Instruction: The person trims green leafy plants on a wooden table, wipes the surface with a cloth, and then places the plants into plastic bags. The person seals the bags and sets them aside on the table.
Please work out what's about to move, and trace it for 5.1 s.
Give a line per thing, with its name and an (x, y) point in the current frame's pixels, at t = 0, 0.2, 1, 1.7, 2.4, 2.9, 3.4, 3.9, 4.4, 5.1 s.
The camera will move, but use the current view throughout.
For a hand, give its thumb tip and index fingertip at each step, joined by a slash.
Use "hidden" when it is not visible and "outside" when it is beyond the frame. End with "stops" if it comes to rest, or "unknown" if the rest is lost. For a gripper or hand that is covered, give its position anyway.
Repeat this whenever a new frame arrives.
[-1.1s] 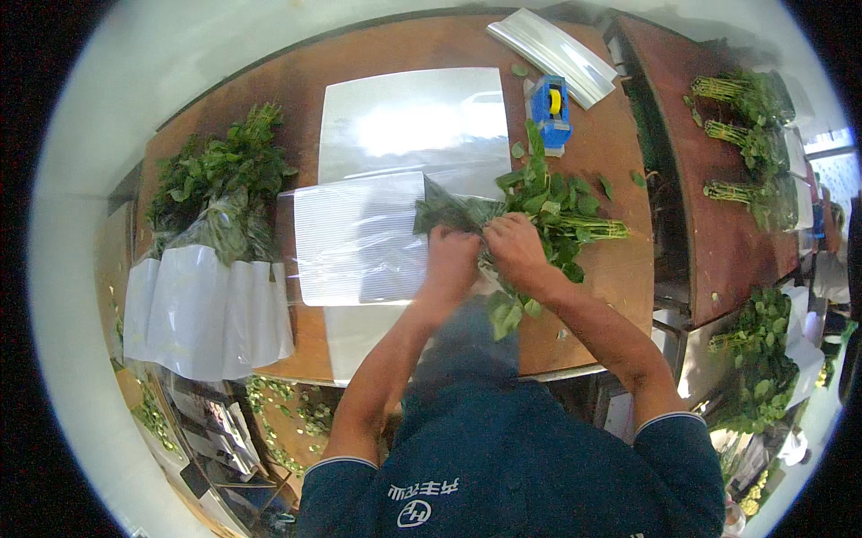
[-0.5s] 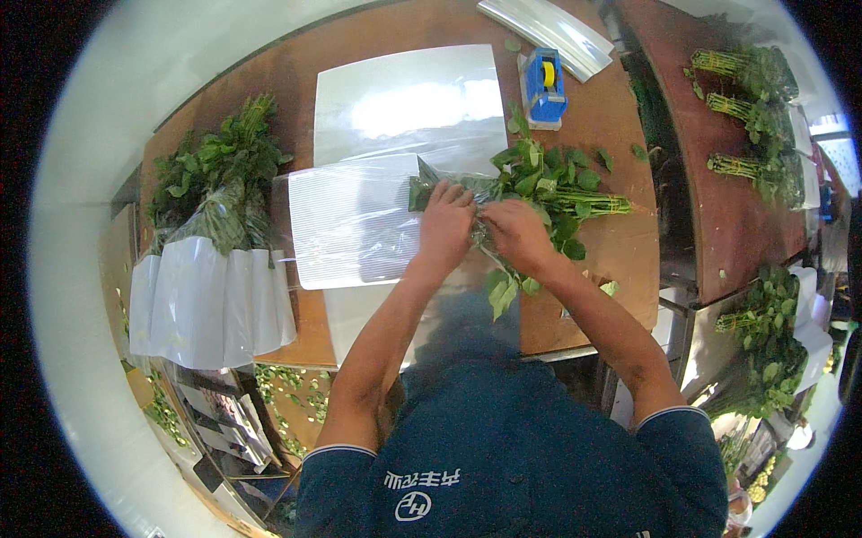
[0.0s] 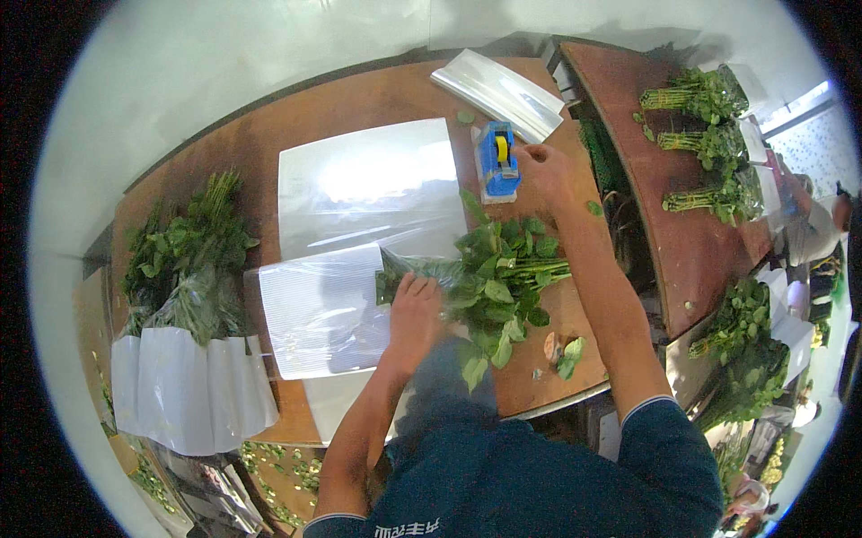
long strip of clear tape: hidden hidden hidden hidden hidden hidden (519, 240) (513, 242) (440, 241) (446, 272)
left hand: (434, 307)/(439, 291) (434, 311)/(440, 295) (438, 300)/(441, 291) (430, 299)/(439, 277) (438, 318)/(440, 275) (452, 324)/(445, 265) (485, 212)/(480, 205) (500, 192)/(491, 196) (420, 247)/(409, 246) (423, 300)/(429, 278)
right hand: (518, 153)/(524, 155) (494, 154)/(505, 158) (444, 262)/(444, 268) (447, 297)/(444, 303) (441, 323)/(445, 341) (511, 159)/(520, 157) (537, 287)/(541, 282) (535, 279)/(539, 275) (460, 229)/(463, 225) (459, 273)/(465, 265)

